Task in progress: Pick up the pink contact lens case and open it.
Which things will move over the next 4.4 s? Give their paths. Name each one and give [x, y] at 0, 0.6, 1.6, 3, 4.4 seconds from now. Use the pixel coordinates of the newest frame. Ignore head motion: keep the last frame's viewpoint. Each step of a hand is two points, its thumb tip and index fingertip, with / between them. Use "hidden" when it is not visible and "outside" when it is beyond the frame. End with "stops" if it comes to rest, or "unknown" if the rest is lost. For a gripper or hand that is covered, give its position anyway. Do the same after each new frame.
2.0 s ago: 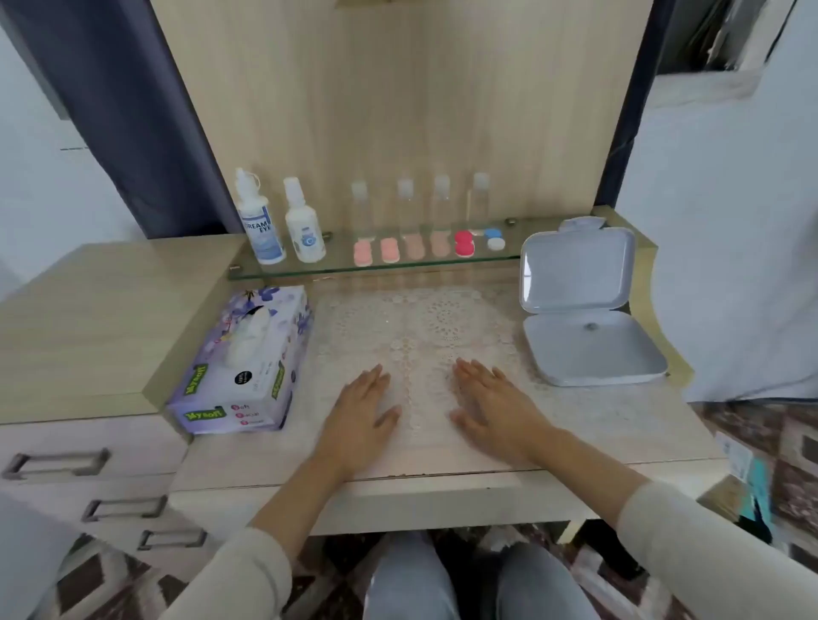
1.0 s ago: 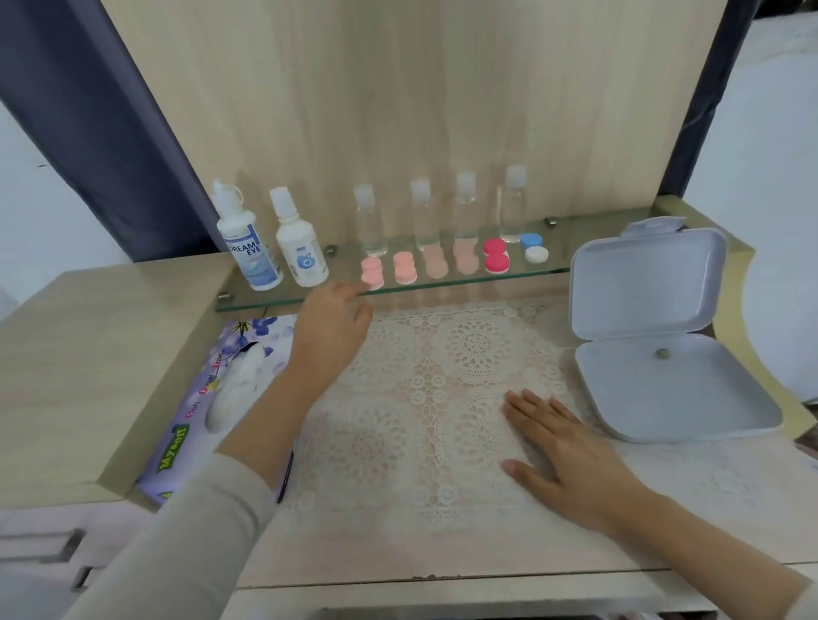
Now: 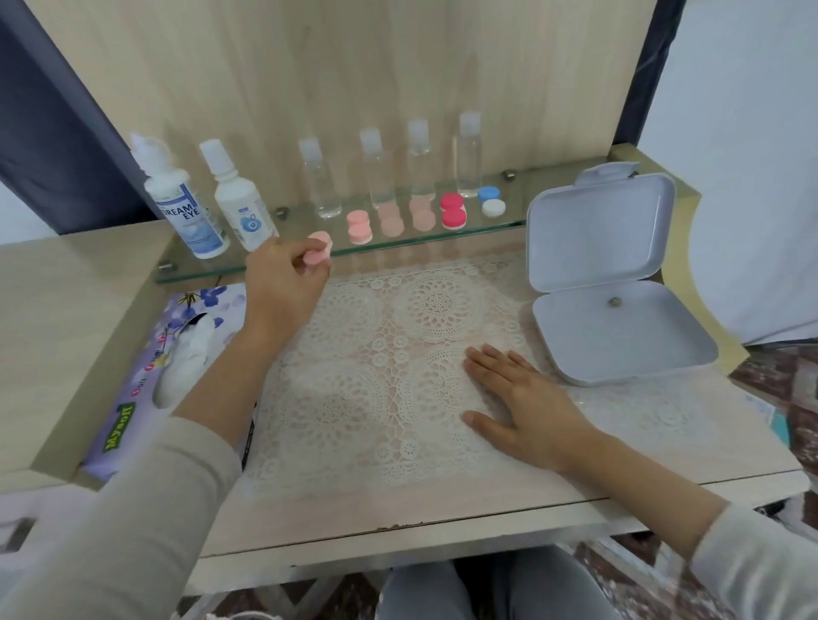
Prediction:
white contact lens case base: [318, 251] [417, 427] stops
pink lens case cap: [316, 257] [402, 422] [411, 426] [395, 417] [374, 445]
pink lens case cap: [321, 240] [432, 422] stops
left hand: [324, 257]/[321, 243] [402, 435]/[417, 389] [408, 435]/[411, 408] [414, 425]/[402, 400] [415, 435]/[406, 413]
right hand: [465, 414]/[459, 352] [463, 414]/[458, 352] [433, 427]/[428, 416] [432, 429]/[428, 411] [424, 428]/[437, 416]

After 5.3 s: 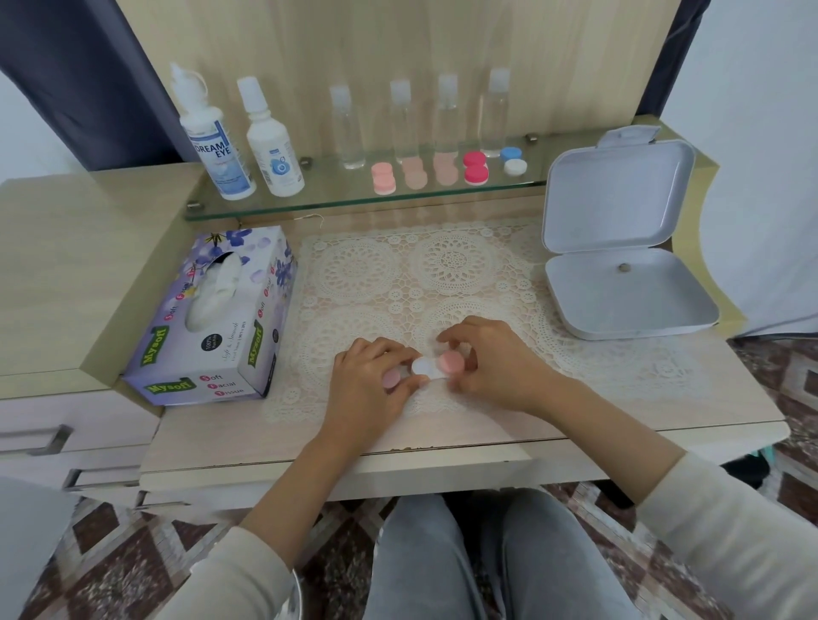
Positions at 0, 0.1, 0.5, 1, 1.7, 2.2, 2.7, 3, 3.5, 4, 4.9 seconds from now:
white contact lens case base: [435, 368] [435, 368] [438, 367] [439, 366] [437, 365] [469, 333] [623, 279] [635, 273] [641, 269] [640, 267] [439, 350]
pink lens case cap: [451, 362] [452, 363] [464, 347] [480, 362] stops
left hand: [429, 371]/[419, 354] [428, 371]/[418, 354] [428, 371]/[420, 354] [430, 372]/[421, 353] [430, 373]/[421, 353] [440, 349]/[426, 327] [501, 362]/[484, 320] [500, 361]/[484, 321] [499, 361]/[485, 322] [499, 361]/[485, 322] [357, 339]/[362, 313]
right hand: [448, 372]/[435, 339] [434, 371]/[446, 348] [463, 351]/[446, 333] [479, 359]/[472, 349] [443, 371]/[445, 345] [482, 343]/[484, 320] [638, 285]/[643, 262] [656, 286]/[656, 259] [664, 276]/[644, 253] [663, 277]/[645, 252] [449, 348]/[450, 333]

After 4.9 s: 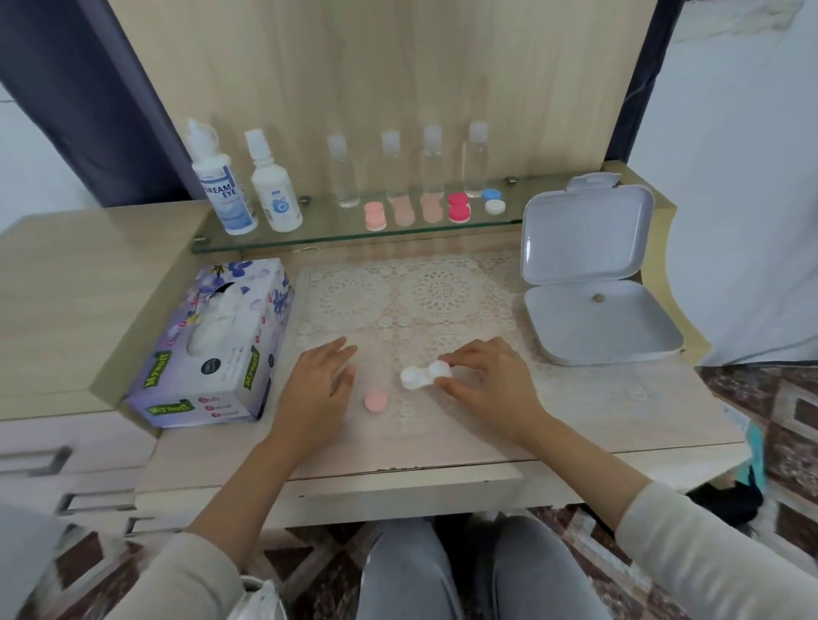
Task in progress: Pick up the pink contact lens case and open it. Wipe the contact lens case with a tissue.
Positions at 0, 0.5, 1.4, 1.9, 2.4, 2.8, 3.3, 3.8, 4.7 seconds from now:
white tissue: [216, 321] [216, 321] [223, 315] [224, 305] [219, 271] [268, 323] [275, 324] [357, 365] [384, 367]
left hand: [347, 364]/[353, 339] [349, 376]/[346, 347] [211, 315]/[224, 297] [211, 313]/[219, 317] [203, 234]/[203, 234] [242, 302]/[254, 315] [269, 319]/[262, 303] [334, 323]/[352, 322] [366, 326]/[382, 313]
right hand: [433, 373]/[434, 358] [434, 366]/[434, 356] [440, 342]/[427, 321] [440, 342]/[428, 321] [440, 344]/[428, 322] [439, 344]/[427, 322] [436, 318]/[429, 306] [380, 326]/[368, 310] [383, 349]/[380, 343]

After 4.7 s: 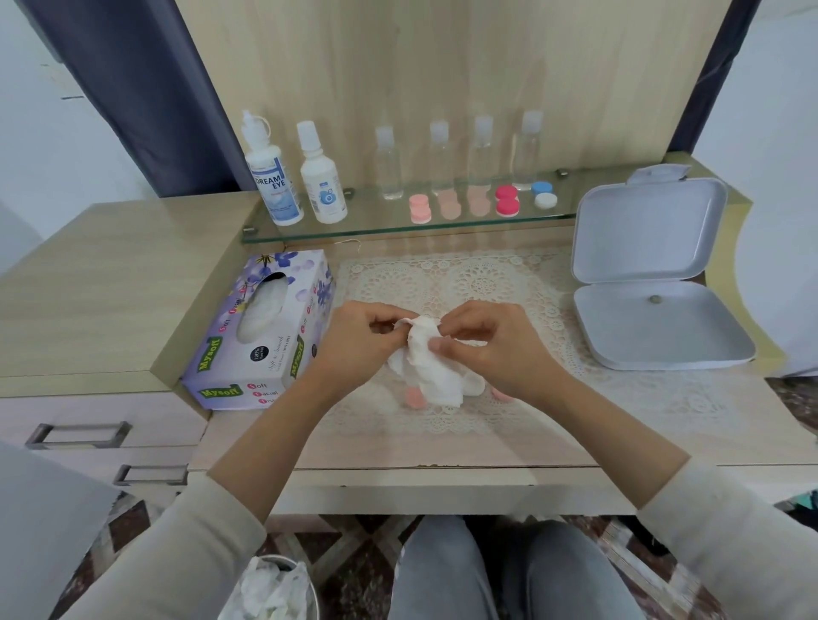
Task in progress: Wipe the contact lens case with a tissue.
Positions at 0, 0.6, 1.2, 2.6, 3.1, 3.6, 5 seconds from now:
white tissue: [431, 363] [416, 359] [439, 404] [452, 396] [453, 396] [453, 393] [466, 381]
left hand: [412, 321]/[429, 307] [417, 328]/[417, 323] [451, 367]/[458, 364] [443, 393]/[449, 387] [445, 394]/[449, 384] [445, 392]/[451, 385] [453, 371]/[463, 359]
right hand: [430, 345]/[429, 338] [453, 342]/[444, 336] [471, 381]/[455, 366] [472, 397]/[463, 374] [471, 398]/[466, 373] [469, 397]/[465, 373] [464, 364]/[471, 364]

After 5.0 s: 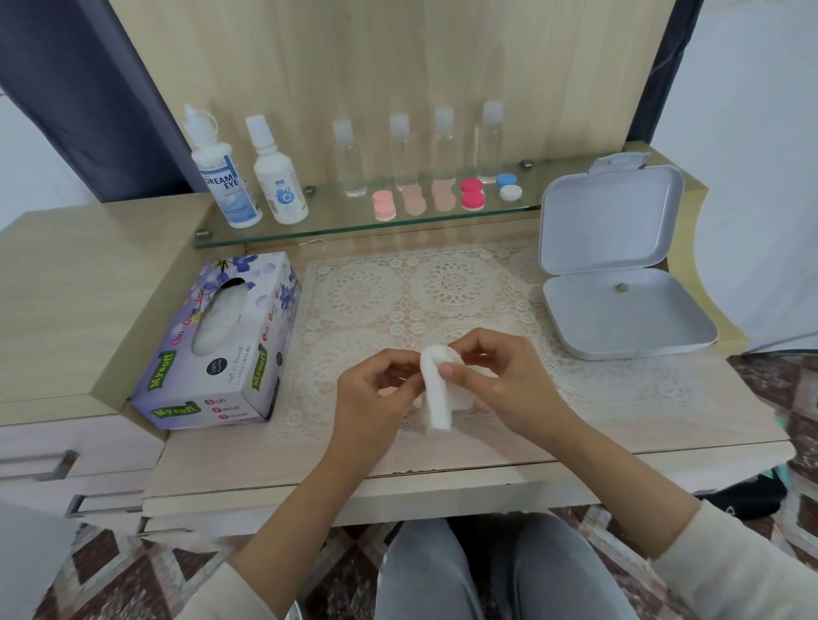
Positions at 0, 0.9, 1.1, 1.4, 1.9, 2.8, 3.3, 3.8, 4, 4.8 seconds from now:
white contact lens case base: hidden [434, 392] [434, 393] [434, 394] [433, 394] [435, 394] [434, 391] [443, 362] [442, 353] [467, 365]
white tissue: [437, 382] [450, 382] [449, 379] [449, 385] [450, 385] [452, 382] [454, 380] [463, 345] [438, 342] [421, 395]
left hand: [425, 372]/[433, 359] [441, 401]/[433, 382] [440, 401]/[432, 381] [439, 401]/[435, 380] [439, 401]/[435, 379] [439, 401]/[435, 379] [435, 397]/[431, 375] [431, 347]/[439, 350] [434, 353]/[426, 338] [435, 369]/[435, 370]
right hand: [435, 365]/[442, 364] [452, 387]/[456, 389] [454, 385]/[451, 390] [456, 391]/[455, 393] [456, 393]/[456, 395] [456, 394]/[451, 391] [463, 383]/[460, 384] [449, 357]/[443, 356] [450, 353]/[451, 345] [471, 370]/[471, 347]

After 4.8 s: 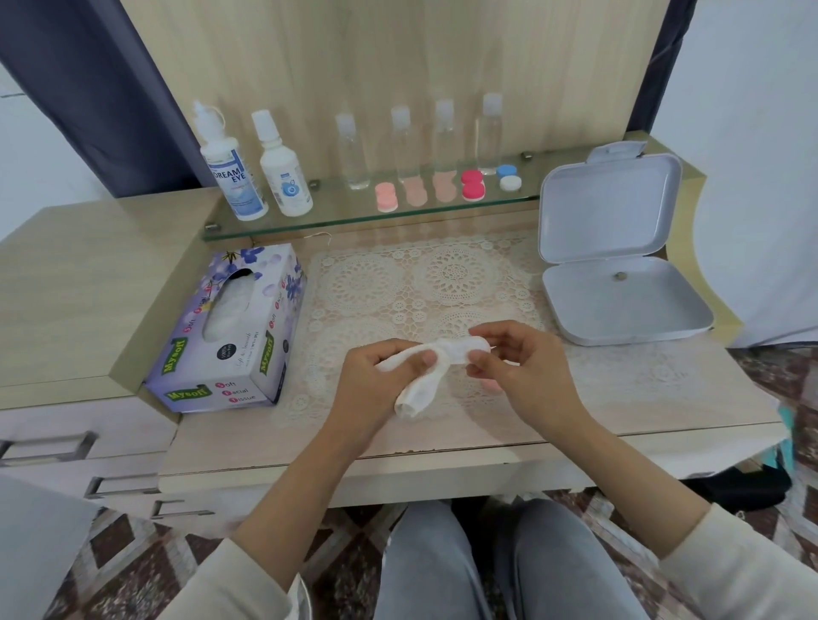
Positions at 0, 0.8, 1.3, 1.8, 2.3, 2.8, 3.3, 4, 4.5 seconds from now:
white contact lens case base: [465, 349] [459, 358] [455, 353] [456, 356] [455, 347] [434, 355] [440, 366] stops
white tissue: [421, 377] [426, 396] [429, 391] [421, 394] [422, 391] [482, 401] [474, 401] [480, 402] [482, 395]
left hand: [434, 353]/[435, 353] [441, 363]/[447, 352] [446, 356]/[440, 347] [443, 369]/[445, 342] [441, 351]/[443, 327] [427, 359]/[424, 335] [438, 363]/[441, 346] [436, 361]/[440, 344] [436, 353]/[441, 348]
right hand: [470, 354]/[469, 331] [460, 359]/[456, 346] [454, 354]/[450, 342] [458, 355]/[454, 345] [430, 372]/[444, 373] [465, 361]/[481, 352] [458, 357]/[465, 357] [452, 371]/[462, 356] [465, 353]/[464, 355]

